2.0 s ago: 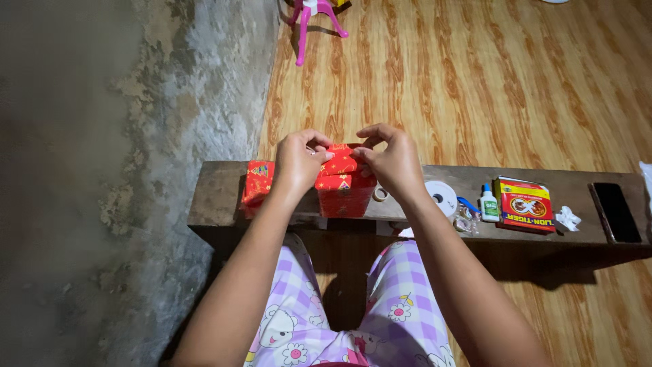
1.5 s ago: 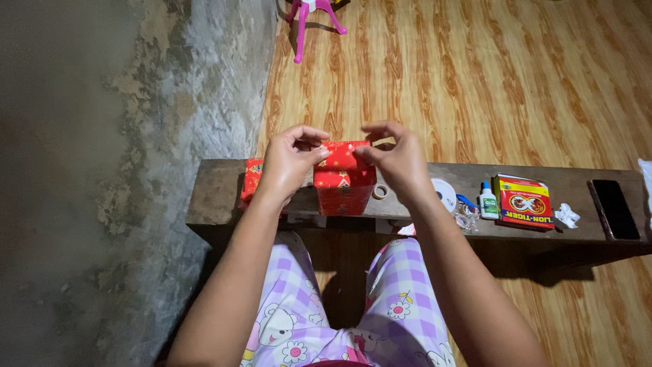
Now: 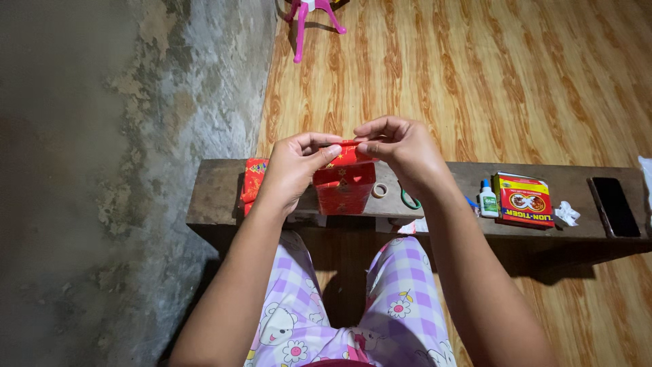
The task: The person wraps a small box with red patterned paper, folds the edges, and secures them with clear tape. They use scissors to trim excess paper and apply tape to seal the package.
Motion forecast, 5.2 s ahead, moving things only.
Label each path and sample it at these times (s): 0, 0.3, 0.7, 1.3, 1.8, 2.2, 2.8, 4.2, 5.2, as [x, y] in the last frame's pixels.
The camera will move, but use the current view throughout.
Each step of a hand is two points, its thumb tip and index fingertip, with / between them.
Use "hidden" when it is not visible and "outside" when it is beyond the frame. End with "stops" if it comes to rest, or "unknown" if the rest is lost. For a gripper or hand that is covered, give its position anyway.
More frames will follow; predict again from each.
left hand: [338, 149]/[341, 139] [337, 155]/[340, 148] [323, 154]/[326, 151] [324, 158]/[322, 154] [323, 155]/[322, 149] [325, 161]/[326, 155] [325, 166]/[327, 162] [319, 176]/[325, 166] [316, 184]/[326, 175]
right hand: [362, 145]/[361, 134] [361, 145]/[360, 135] [353, 150]/[350, 147] [357, 156]/[353, 151] [358, 154]/[356, 150] [358, 158]/[360, 154] [358, 161]/[355, 157] [362, 171]/[352, 162] [363, 178]/[348, 168]

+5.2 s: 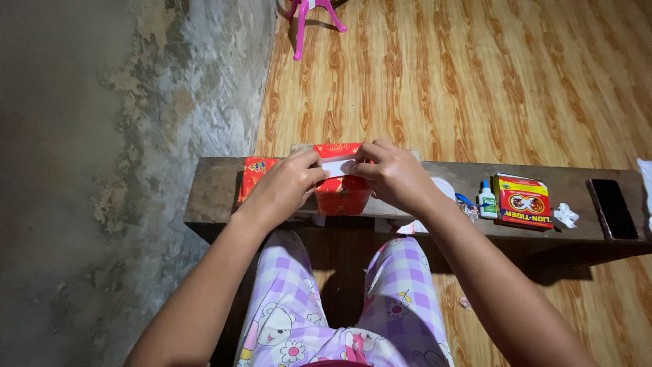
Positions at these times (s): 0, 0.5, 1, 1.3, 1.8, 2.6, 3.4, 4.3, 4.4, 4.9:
left hand: [317, 185]/[327, 176] [307, 185]/[311, 179] [328, 185]/[338, 165] [325, 184]/[331, 172] [311, 182]/[313, 175] [313, 196]/[312, 185] [315, 178]/[315, 167] [326, 156]/[321, 156] [325, 155]/[320, 156] [329, 162]/[339, 161]
right hand: [364, 180]/[349, 169] [377, 181]/[353, 169] [375, 182]/[356, 170] [376, 184]/[354, 171] [376, 185]/[353, 169] [382, 183]/[361, 168] [350, 163]/[345, 155] [360, 152]/[366, 138] [360, 152]/[367, 139] [363, 155]/[371, 146]

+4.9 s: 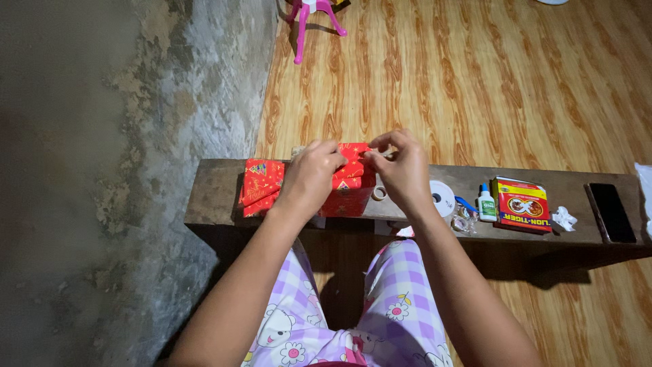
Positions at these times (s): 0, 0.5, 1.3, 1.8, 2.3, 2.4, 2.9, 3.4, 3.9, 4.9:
left hand: [333, 164]/[342, 163] [346, 168]/[343, 159] [341, 168]/[342, 161] [340, 160]/[345, 143] [341, 162]/[340, 151] [338, 166]/[337, 155] [323, 161]/[333, 153] [331, 171]/[340, 160] [337, 161]/[337, 154] [339, 160]/[339, 156]
right hand: [366, 157]/[374, 149] [365, 161]/[369, 146] [364, 162]/[364, 152] [377, 148]/[370, 136] [365, 165]/[362, 152] [367, 160]/[364, 152] [363, 152]/[360, 142] [361, 156]/[359, 145] [361, 157]/[359, 147] [353, 158]/[354, 151]

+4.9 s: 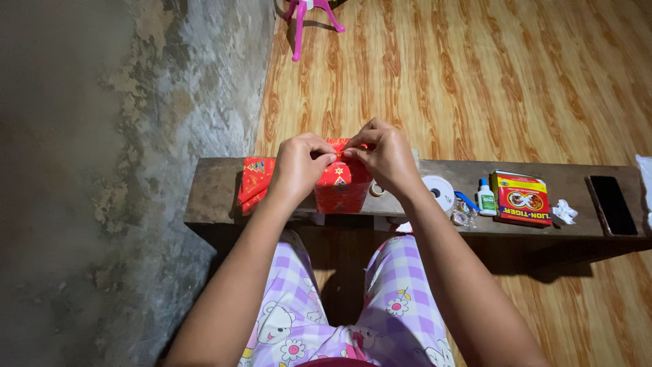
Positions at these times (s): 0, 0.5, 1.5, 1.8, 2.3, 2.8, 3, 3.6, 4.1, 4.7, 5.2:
right hand: [347, 153]/[348, 147] [346, 155]/[346, 148] [350, 156]/[348, 150] [356, 153]/[355, 147] [349, 157]/[348, 149] [380, 142]/[380, 141] [369, 152]/[372, 144] [365, 146]/[375, 144] [367, 144]/[374, 142] [364, 144]/[372, 143] [368, 150]/[367, 144]

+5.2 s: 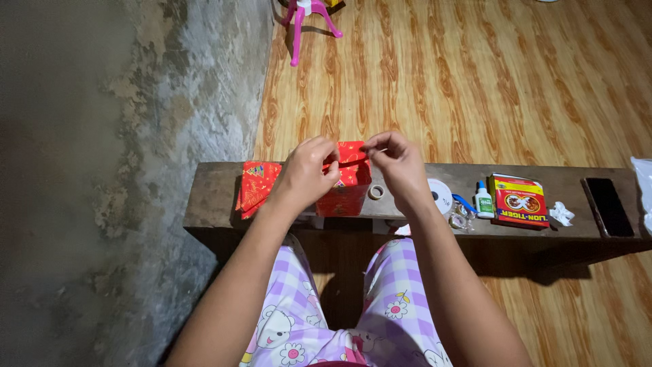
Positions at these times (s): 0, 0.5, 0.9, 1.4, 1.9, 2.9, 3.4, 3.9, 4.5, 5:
left hand: [334, 162]/[331, 157] [335, 165]/[329, 158] [334, 167]/[328, 163] [330, 165]/[326, 163] [327, 168]/[324, 166] [328, 166]/[330, 158] [324, 173]/[330, 169] [318, 177]/[321, 171] [315, 179]/[321, 171] [325, 196]/[329, 167]
right hand: [367, 152]/[366, 146] [360, 158]/[359, 150] [356, 160]/[355, 153] [359, 161]/[361, 155] [358, 167]/[357, 162] [357, 166]/[360, 162] [369, 177]/[353, 165] [369, 177]/[356, 168] [371, 188]/[354, 167] [372, 192]/[356, 165]

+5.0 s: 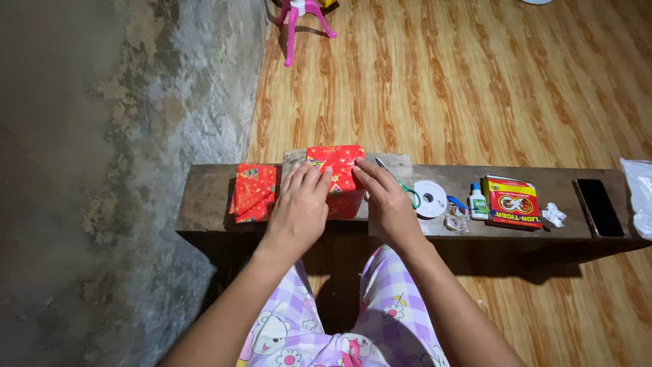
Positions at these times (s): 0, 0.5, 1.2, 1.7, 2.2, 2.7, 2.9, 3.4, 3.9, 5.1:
small roll of clear tape: [371, 195] [371, 195] [371, 195] [371, 195] [371, 195] [371, 195] [371, 195] [371, 193] [388, 168] [357, 166]
left hand: [323, 200]/[327, 170] [329, 202]/[334, 165] [323, 210]/[334, 167] [323, 206]/[333, 167] [336, 202]/[338, 163] [337, 202]/[339, 162] [333, 200]/[336, 160] [333, 202]/[337, 163] [332, 204]/[341, 164] [335, 207]/[341, 174]
right hand: [371, 195]/[354, 168] [364, 199]/[347, 166] [372, 208]/[357, 167] [370, 210]/[356, 167] [370, 208]/[357, 167] [405, 206]/[393, 177] [437, 199]/[431, 180] [369, 198]/[371, 194] [397, 174]/[397, 173] [370, 170]/[360, 166]

